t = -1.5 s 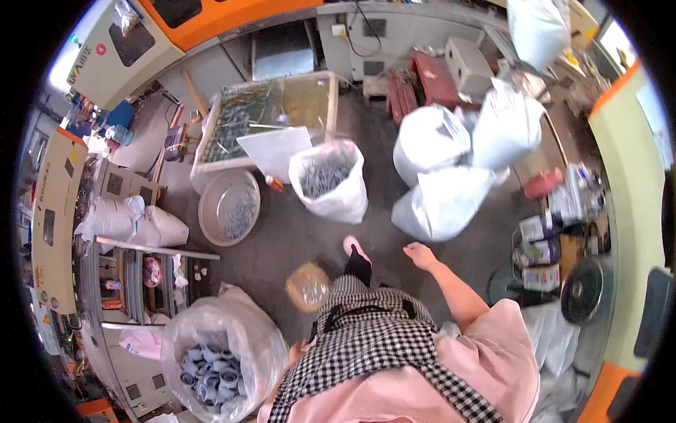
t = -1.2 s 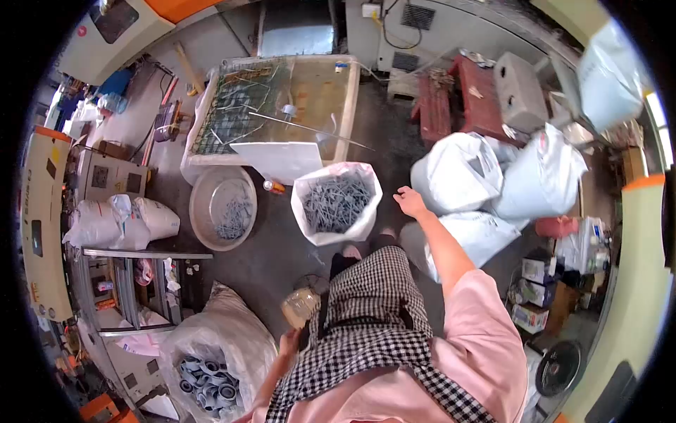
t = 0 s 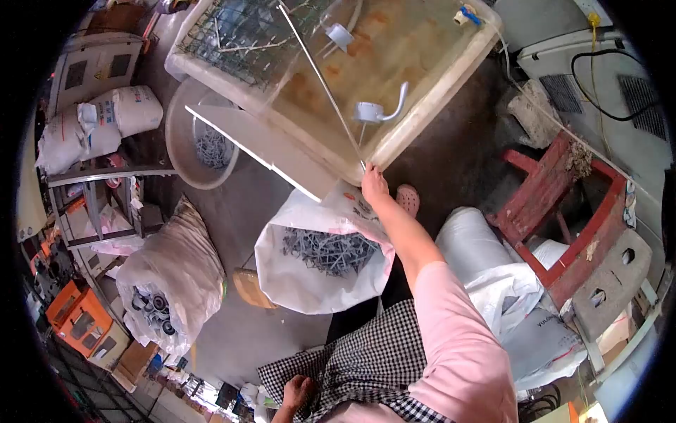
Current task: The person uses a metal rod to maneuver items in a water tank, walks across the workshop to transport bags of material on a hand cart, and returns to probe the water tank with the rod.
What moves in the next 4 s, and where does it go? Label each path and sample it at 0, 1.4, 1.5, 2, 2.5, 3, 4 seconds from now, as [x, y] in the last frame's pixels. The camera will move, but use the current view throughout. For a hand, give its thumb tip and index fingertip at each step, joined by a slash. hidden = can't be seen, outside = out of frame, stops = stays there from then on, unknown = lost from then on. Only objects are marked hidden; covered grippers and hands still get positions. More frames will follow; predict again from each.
long metal rod: [322, 85] [412, 130] [406, 120] [353, 95] [348, 88] [383, 132] [401, 122]
gray plastic fitting with curved stem: [370, 111] [354, 43] [347, 37] [309, 46] [293, 42] [305, 40] outside
gray plastic fitting: [339, 36] [339, 36] [332, 32] [321, 59] hidden hidden [333, 22]
left hand: [309, 380]/[307, 381] [304, 376]/[304, 376] [306, 376]/[307, 376] [310, 371]/[311, 373] [310, 363]/[312, 364] [302, 368]/[303, 369] [295, 364]/[297, 365]
right hand: [364, 177]/[371, 167] [458, 216]/[461, 200] [459, 206]/[461, 191] [399, 144]/[399, 136] [405, 149]/[405, 137] [438, 235]/[441, 218] [448, 232]/[455, 212]

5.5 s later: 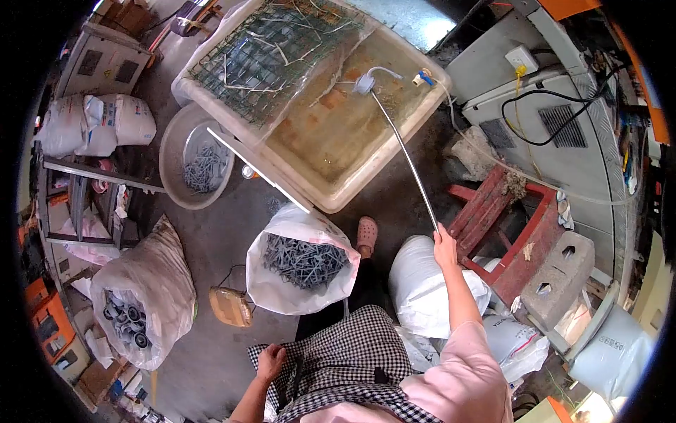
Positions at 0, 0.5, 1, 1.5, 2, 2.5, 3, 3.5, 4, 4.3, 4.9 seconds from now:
long metal rod: [409, 159] [370, 128] [336, 104] [356, 134] [322, 136] [306, 135] [284, 124] [331, 139] [310, 120] [317, 132] [314, 118]
gray plastic fitting with curved stem: [364, 84] [331, 76] hidden hidden hidden hidden hidden hidden hidden hidden hidden
left hand: [284, 350]/[283, 352] [292, 347]/[292, 347] [302, 341]/[302, 345] [297, 338]/[296, 340] [299, 351]/[298, 353] [295, 341]/[296, 345] [301, 341]/[301, 343] [299, 336]/[298, 338] stops
right hand: [437, 233]/[439, 224] [406, 188]/[407, 180] [355, 135]/[355, 130] [397, 198]/[397, 187] [365, 174]/[365, 167] [349, 170]/[348, 164] [319, 159]/[320, 153] [380, 201]/[380, 192] [341, 150]/[341, 147] [353, 170]/[352, 164] [346, 156]/[346, 152]

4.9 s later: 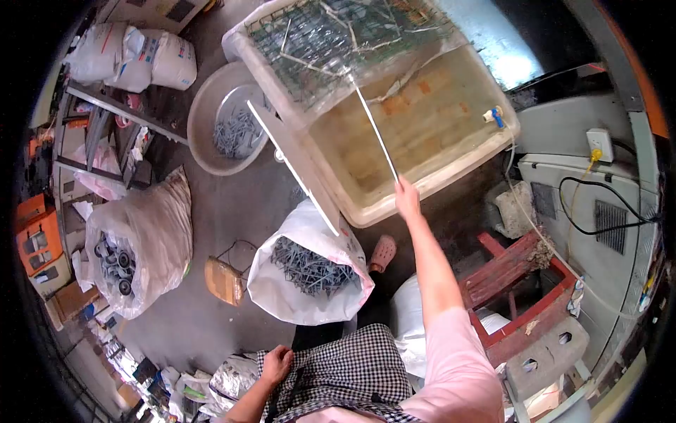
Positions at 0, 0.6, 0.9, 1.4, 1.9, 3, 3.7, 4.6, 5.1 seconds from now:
long metal rod: [374, 127] [387, 98] [411, 140] [398, 156] [369, 166] hidden hidden hidden hidden
white woven sack of gray parts: [235, 382] [235, 382] [235, 382] [235, 382] [235, 382] [235, 382] [241, 402] [241, 414] [229, 416]
left hand: [291, 353]/[289, 352] [290, 354]/[288, 354] [292, 354]/[290, 353] [286, 362]/[282, 359] [246, 381]/[246, 379] [235, 410]/[239, 409] [223, 405]/[229, 404] [237, 413]/[241, 415] [233, 422]/outside
right hand: [397, 183]/[397, 178] [402, 141]/[403, 140] [429, 217]/[430, 208] [428, 273]/[435, 258] [395, 282]/[407, 267] [201, 341]/[203, 338] [169, 386]/[169, 383] [159, 369]/[159, 367] [166, 381]/[165, 377]

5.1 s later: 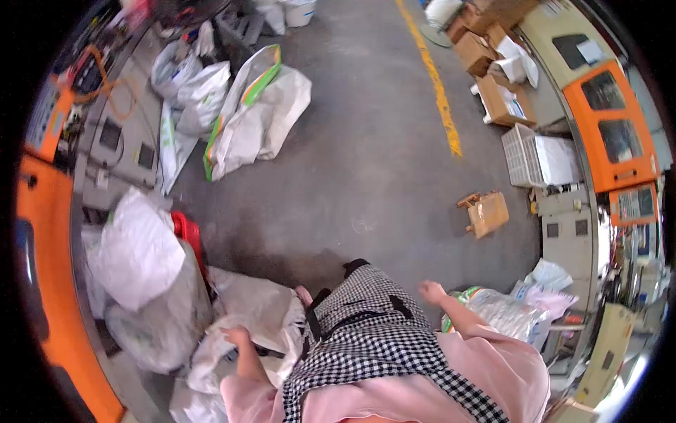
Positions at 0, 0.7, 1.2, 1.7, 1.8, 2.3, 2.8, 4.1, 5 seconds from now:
left hand: [238, 328]/[218, 329] [312, 191]/[305, 195] [360, 20]/[357, 22] [348, 7]/[345, 9] [347, 2]/[344, 4] outside outside outside outside
right hand: [418, 291]/[421, 285] [438, 142]/[438, 142] [449, 107]/[448, 111] [416, 6]/[416, 8] outside outside outside outside outside

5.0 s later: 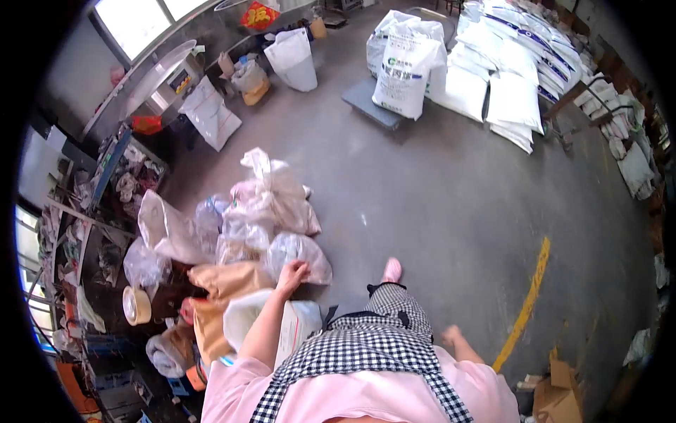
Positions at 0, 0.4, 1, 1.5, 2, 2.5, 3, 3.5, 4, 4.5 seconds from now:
open white sack of gray pellets: [293, 60] [293, 60] [293, 60] [293, 60] [289, 57] [291, 58] [311, 41] [358, 26] [378, 38] [377, 36]
left hand: [305, 268]/[307, 269] [288, 231]/[288, 236] [265, 69]/[266, 72] [265, 41]/[263, 43] [275, 54]/[274, 55] [272, 57]/[270, 57] [295, 31]/[295, 32] [348, 17]/[350, 19] [377, 35]/[376, 37] [368, 10]/[366, 12]
right hand: [439, 340]/[443, 336] [397, 169]/[400, 171] [351, 103]/[353, 104] [308, 47]/[315, 52] [292, 49]/[295, 51] [288, 52]/[289, 54] [320, 43]/[321, 45] [362, 24]/[364, 27] [382, 35]/[380, 42] outside

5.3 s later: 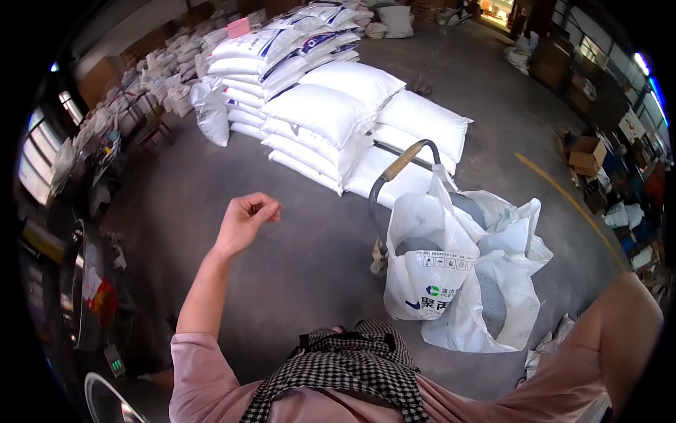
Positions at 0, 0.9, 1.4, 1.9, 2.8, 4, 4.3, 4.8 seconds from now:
open white sack of gray pellets: [488, 305] [488, 305] [488, 305] [496, 305] [508, 301] [532, 303] [543, 305] [552, 301]
flat hand cart with wrapped handle: [401, 163] [401, 163] [401, 167] [396, 171] [374, 197] [392, 283] [408, 306] [433, 331]
printed white sack of pellets: [428, 259] [428, 259] [428, 259] [425, 253] [428, 276] [454, 322] [467, 332] [484, 340]
printed white sack of pellets: [518, 238] [518, 238] [518, 238] [520, 206] [526, 212] [539, 238] [548, 242] [554, 245]
printed white sack of pellets: [472, 214] [472, 214] [472, 214] [467, 216] [459, 210] [465, 246] [475, 259] [489, 270]
left hand: [278, 206]/[281, 211] [353, 89]/[353, 94] [413, 148]/[423, 150] [410, 155]/[415, 157] [380, 175]/[388, 174] [390, 254]/[392, 250] [408, 279]/[409, 273] [426, 302]/[427, 297]
right hand: [610, 90]/[614, 44] [475, 3]/outside [429, 116]/[445, 120] [372, 189]/[381, 190] [357, 232]/[365, 229] [390, 332]/[398, 329] [415, 353]/[421, 351] [449, 371]/[452, 368]

